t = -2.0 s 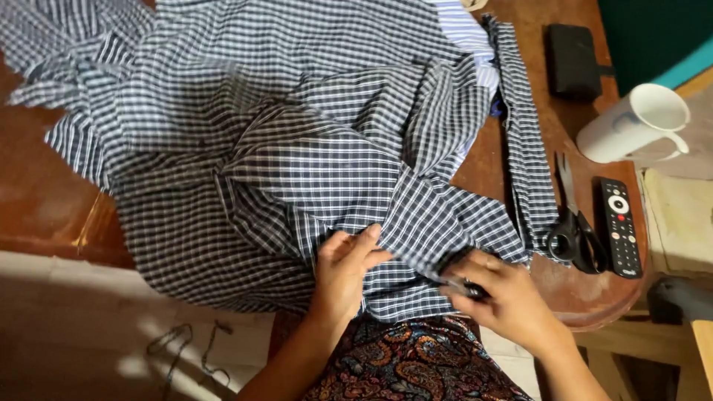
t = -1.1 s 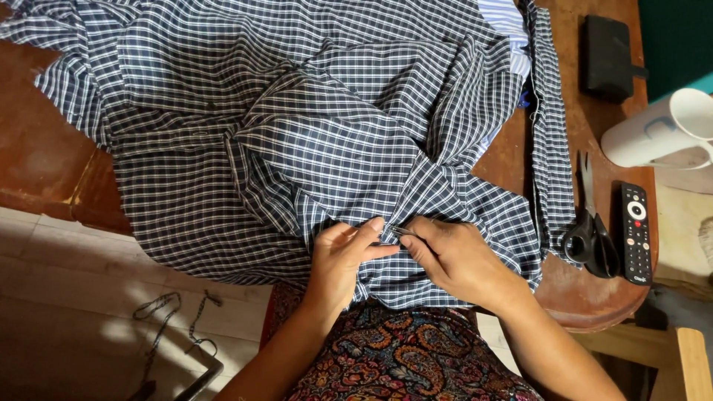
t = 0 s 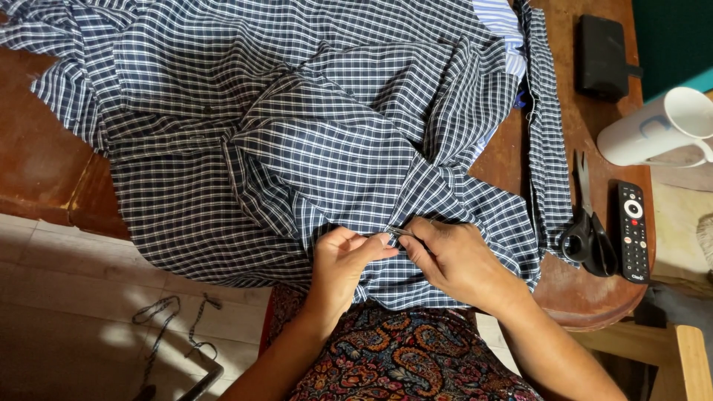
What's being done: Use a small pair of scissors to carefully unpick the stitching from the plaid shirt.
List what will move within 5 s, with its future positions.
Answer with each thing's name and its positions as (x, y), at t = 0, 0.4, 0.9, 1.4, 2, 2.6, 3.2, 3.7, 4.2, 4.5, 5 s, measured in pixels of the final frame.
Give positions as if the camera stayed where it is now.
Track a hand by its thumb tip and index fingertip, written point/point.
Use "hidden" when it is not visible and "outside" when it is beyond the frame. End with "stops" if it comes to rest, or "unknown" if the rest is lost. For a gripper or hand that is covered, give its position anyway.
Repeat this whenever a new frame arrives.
small black thread snips: (403, 234) (402, 235) (402, 232) (406, 236) (412, 239) stops
left hand: (387, 239)/(381, 231) (386, 237)/(380, 240) (388, 237)/(382, 247) (391, 250)/(390, 244) (387, 251)/(363, 278) stops
right hand: (399, 237)/(410, 250) (398, 234)/(409, 250) (399, 232)/(405, 245) (437, 200)/(419, 223) (405, 244)/(413, 252) (405, 249)/(422, 257) (407, 248)/(424, 258) (405, 247)/(420, 255) (406, 247)/(422, 258) (405, 248)/(423, 259) (401, 250)/(413, 260)

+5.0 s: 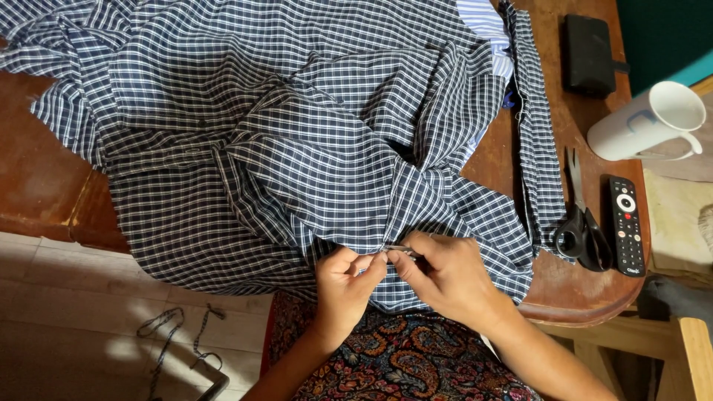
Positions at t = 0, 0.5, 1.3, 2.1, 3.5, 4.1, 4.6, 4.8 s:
navy and white plaid shirt: (310, 148) (312, 149) (307, 150) (314, 146) (323, 148) stops
small black thread snips: (404, 251) (408, 253) (420, 243) (454, 266) (432, 253) (438, 253) (421, 297) (414, 314)
left hand: (383, 259)/(353, 284) (387, 260)/(357, 287) (400, 271)/(387, 259) (384, 256)/(371, 278) (405, 267)/(398, 265) (405, 264)/(378, 287) (397, 260)/(386, 282) (387, 252)/(370, 287)
right hand: (391, 257)/(404, 267) (396, 257)/(406, 265) (406, 250)/(410, 267) (425, 266)/(423, 264) (405, 260)/(417, 273) (414, 260)/(410, 264) (398, 299)/(406, 297) (391, 316)/(402, 311)

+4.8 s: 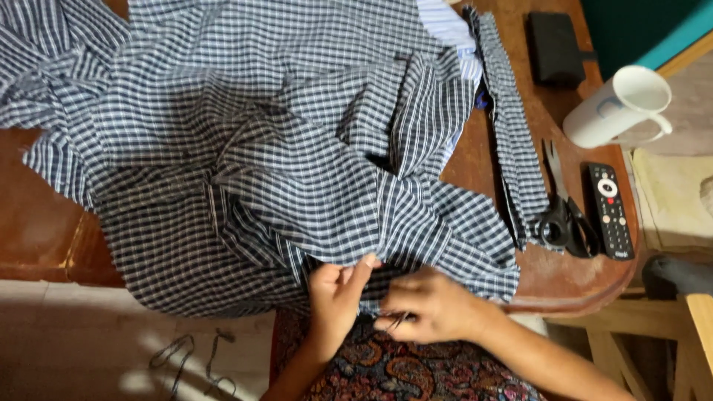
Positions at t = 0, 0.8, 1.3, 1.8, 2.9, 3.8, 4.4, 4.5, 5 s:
navy and white plaid shirt: (296, 168) (298, 169) (305, 164) (298, 154) (289, 156) (289, 154) (296, 156) (294, 157) (300, 146)
small black thread snips: (401, 319) (410, 281) (431, 257) (417, 251) (413, 239) (459, 232) (432, 262) (447, 278) (501, 228)
left hand: (371, 260)/(356, 296) (361, 250)/(374, 241) (387, 259)/(384, 264) (379, 240)/(384, 250) (381, 238)/(381, 263) (377, 236)/(375, 260) (371, 205)/(372, 231) (370, 174)/(360, 204) (390, 85)/(361, 117)
right hand: (377, 323)/(389, 317) (389, 277)/(403, 275) (412, 264)/(423, 255) (411, 261)/(413, 249) (401, 244)/(411, 257) (429, 233)/(436, 232) (406, 258)/(394, 259) (444, 257)/(416, 277) (458, 232)/(461, 213)

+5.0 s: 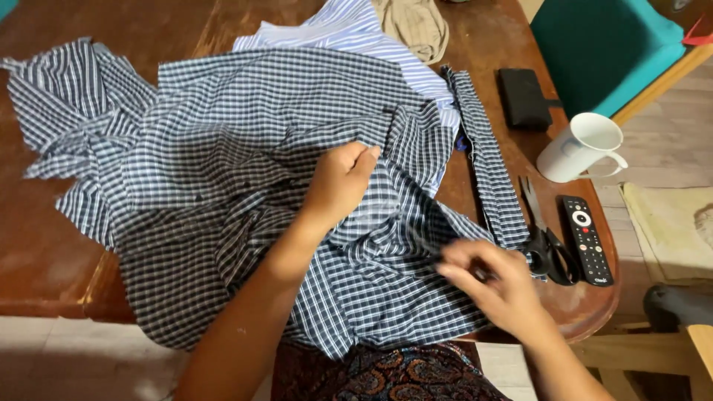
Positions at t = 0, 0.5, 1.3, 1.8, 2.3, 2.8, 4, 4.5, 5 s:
navy and white plaid shirt: (301, 203) (305, 206) (314, 211) (305, 204) (304, 200) (308, 199) (317, 198) stops
small black thread snips: (480, 272) (451, 193) (412, 288) (492, 244) (459, 260) (433, 273) (413, 283) (414, 280) (418, 278)
left hand: (377, 150)/(353, 177) (376, 156)/(375, 177) (388, 129)/(345, 149) (380, 192)/(385, 209) (368, 242)/(367, 236) (383, 258)/(380, 254) (384, 263)/(375, 281) (385, 261)/(384, 264) (387, 265)/(386, 265)
right hand: (443, 276)/(445, 258) (409, 187)/(409, 187) (379, 298)/(373, 252) (454, 271)/(466, 266) (498, 227)/(502, 224) (400, 280)/(413, 256) (409, 293)/(398, 311) (409, 287)/(403, 313) (411, 281)/(406, 312)

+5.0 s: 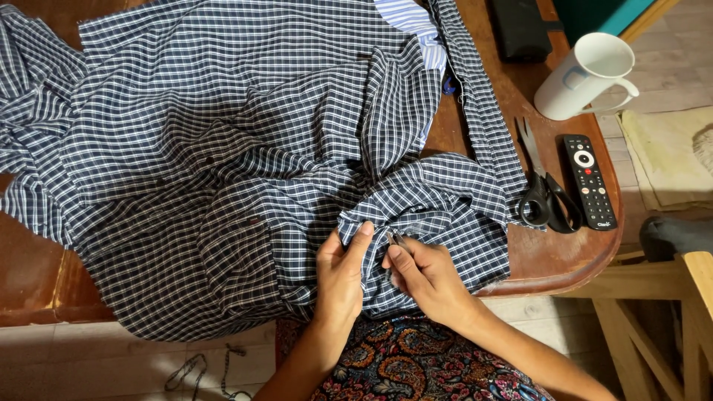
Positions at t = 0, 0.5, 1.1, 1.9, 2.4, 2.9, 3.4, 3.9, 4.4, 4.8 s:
small black thread snips: (399, 242) (418, 224) (416, 239) (404, 246) (408, 244) (410, 237) (418, 225) (409, 241) stops
left hand: (367, 229)/(367, 229) (364, 230)/(363, 232) (373, 226)/(369, 228) (367, 232)/(353, 224) (372, 231)/(369, 228) (378, 232)/(376, 233) (370, 238)/(365, 237) (368, 230)/(339, 232) (367, 231)/(354, 225) (367, 232)/(351, 227)
right hand: (392, 247)/(389, 280) (418, 231)/(407, 253) (389, 247)/(396, 239) (396, 257)/(389, 275) (399, 251)/(398, 282) (405, 242)/(394, 269) (417, 234)/(402, 257) (402, 249)/(394, 273) stops

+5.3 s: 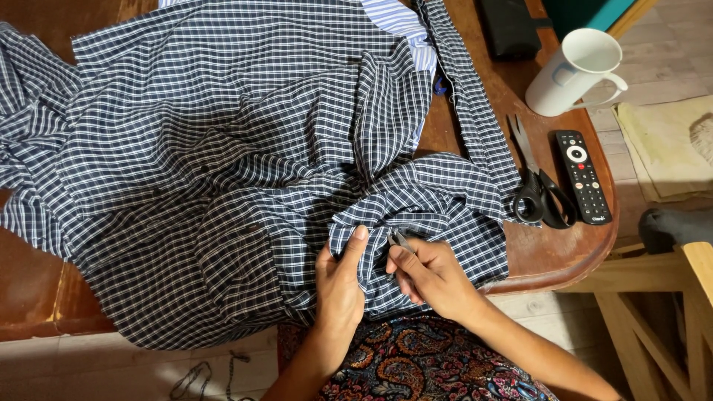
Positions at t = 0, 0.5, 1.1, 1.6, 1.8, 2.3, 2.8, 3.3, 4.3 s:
small black thread snips: (402, 242) (403, 242) (404, 248) (431, 239) (427, 239) (419, 238) (431, 238) (435, 246) (429, 239)
left hand: (361, 233)/(349, 231) (361, 237)/(357, 239) (368, 238)/(344, 238) (363, 233)/(324, 252) (363, 233)/(323, 251) (365, 233)/(329, 245) (362, 239)/(339, 249) (357, 242)/(352, 248) (363, 239)/(350, 251)
right hand: (396, 251)/(387, 273) (395, 252)/(389, 271) (379, 261)/(405, 247) (397, 249)/(407, 243) (392, 248)/(394, 240) (389, 244)/(388, 240) (398, 243)/(404, 242) (400, 251)/(404, 251) (406, 236)/(409, 234)

